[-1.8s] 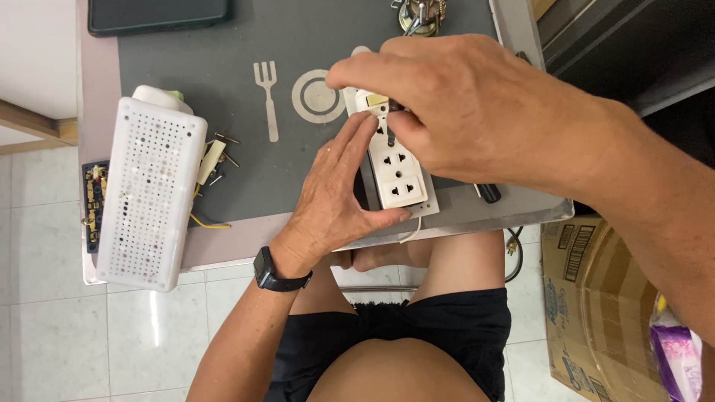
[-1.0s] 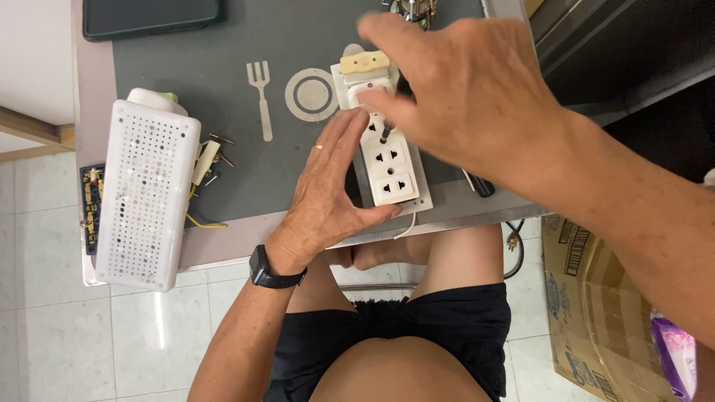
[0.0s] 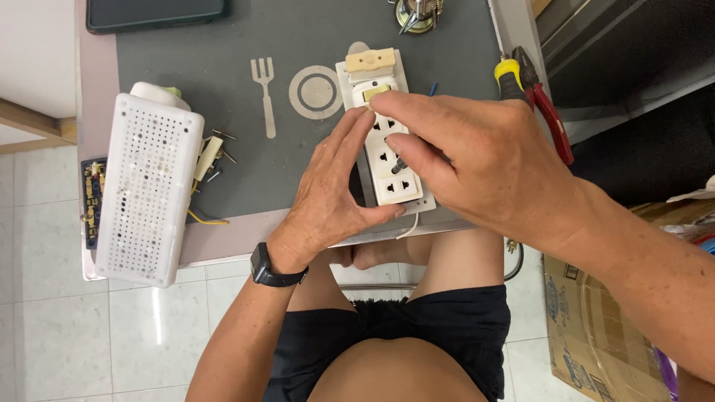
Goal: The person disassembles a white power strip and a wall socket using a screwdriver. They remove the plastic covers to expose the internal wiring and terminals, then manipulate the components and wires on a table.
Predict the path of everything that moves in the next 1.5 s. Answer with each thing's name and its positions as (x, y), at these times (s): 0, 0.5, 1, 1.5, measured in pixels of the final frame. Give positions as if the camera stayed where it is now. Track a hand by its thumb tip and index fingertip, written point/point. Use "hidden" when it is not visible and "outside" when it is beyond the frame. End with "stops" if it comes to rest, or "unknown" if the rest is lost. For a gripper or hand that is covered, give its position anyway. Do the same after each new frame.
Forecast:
blue and black screwdriver: (402, 163) (484, 156) (453, 273) (443, 278)
white three-outlet socket cover: (390, 156) (393, 154) (391, 155) (373, 130)
white power strip base with switch: (384, 133) (388, 118) (386, 135) (387, 133)
left hand: (400, 210)/(369, 112) (397, 203)/(378, 117) (399, 208)/(379, 121) (408, 169)/(378, 109)
right hand: (405, 125)/(383, 108) (485, 126)/(483, 114) (428, 223)/(422, 187) (425, 235)/(420, 218)

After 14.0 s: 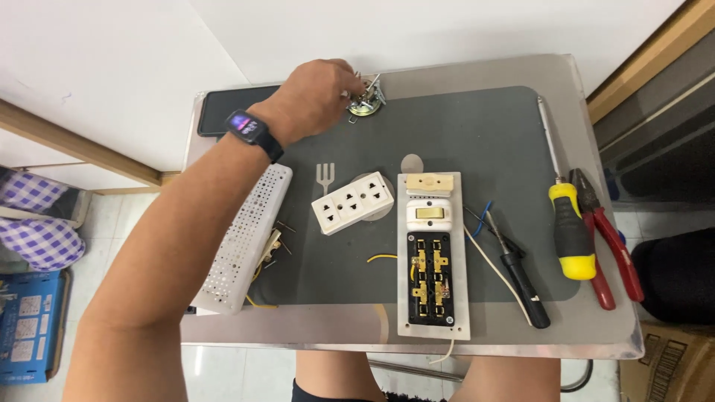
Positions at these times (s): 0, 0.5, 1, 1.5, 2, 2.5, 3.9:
blue and black screwdriver: hidden hidden hidden outside outside (462, 342) (445, 330)
white three-outlet socket cover: (352, 202) (358, 199) (381, 155) (487, 101) (466, 143) stops
left hand: (342, 99)/(362, 98) (345, 233)/(348, 178) (356, 190)/(370, 128) (447, 104)/(479, 72) (454, 346)/(429, 259) (438, 344)/(412, 263) (426, 341)/(407, 262)

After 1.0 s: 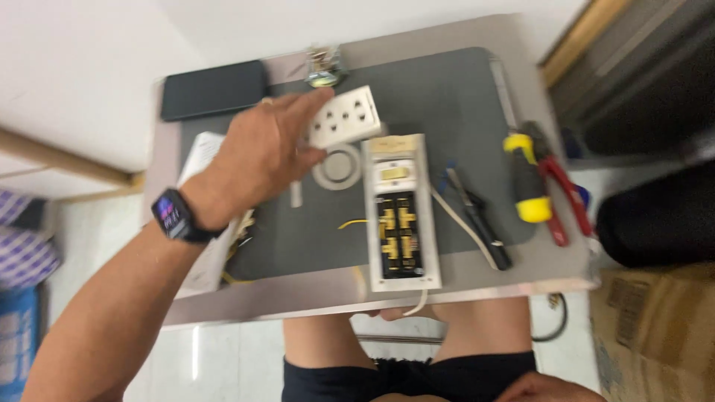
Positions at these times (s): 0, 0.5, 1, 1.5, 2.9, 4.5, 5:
blue and black screwdriver: hidden outside outside (416, 263) (403, 258) hidden hidden
white three-outlet socket cover: (341, 117) (440, 59) (421, 97) stops
left hand: (320, 154)/(326, 90) (402, 65)/(430, 31) (427, 291)/(395, 211) (409, 288)/(379, 215) (397, 285)/(373, 215) unknown
right hand: outside (515, 401)/outside (539, 376)/(507, 346) (441, 186)/(413, 171) (425, 195)/(402, 177) (572, 214)/(573, 203) unknown

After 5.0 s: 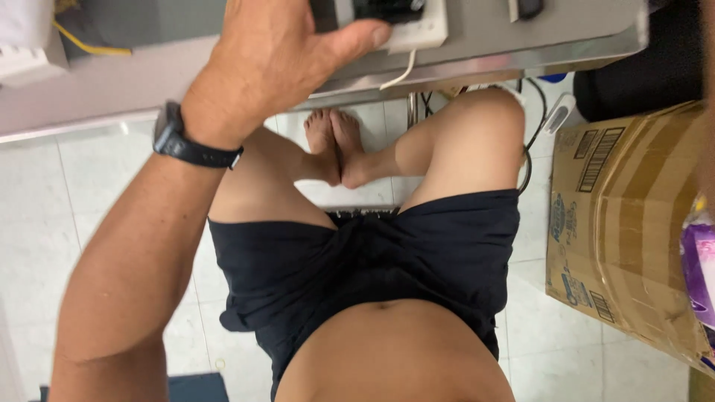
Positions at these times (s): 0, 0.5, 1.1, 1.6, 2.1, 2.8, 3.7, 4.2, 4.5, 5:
blue and black screwdriver: hidden outside outside outside outside outside outside (429, 97) (427, 89) outside
short yellow wire: outside outside outside outside outside outside outside outside (313, 12) hidden

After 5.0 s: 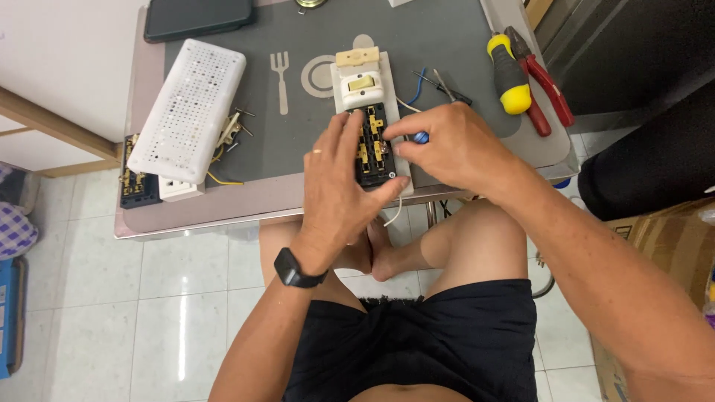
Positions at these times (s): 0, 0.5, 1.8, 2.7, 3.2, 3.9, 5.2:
blue and black screwdriver: (420, 138) (396, 151) (380, 159) (398, 128) (418, 78) (386, 101) (374, 103)
white power strip base with switch: (371, 126) (365, 128) (349, 122) (338, 120) (359, 121) stops
white wire: (410, 108) (473, 134) (445, 112) (390, 164) (405, 152) stops
left hand: (405, 182)/(359, 109) (366, 190)/(339, 111) (355, 175)/(320, 109) (354, 178)/(324, 118) (384, 177)/(335, 113) (386, 176)/(340, 114) (384, 176)/(341, 113)
right hand: (402, 145)/(380, 132) (377, 150)/(359, 144) (372, 145)/(374, 152) (373, 127)/(379, 133) (382, 1)/(391, 27) (374, 23)/outside (370, 76)/(339, 47)

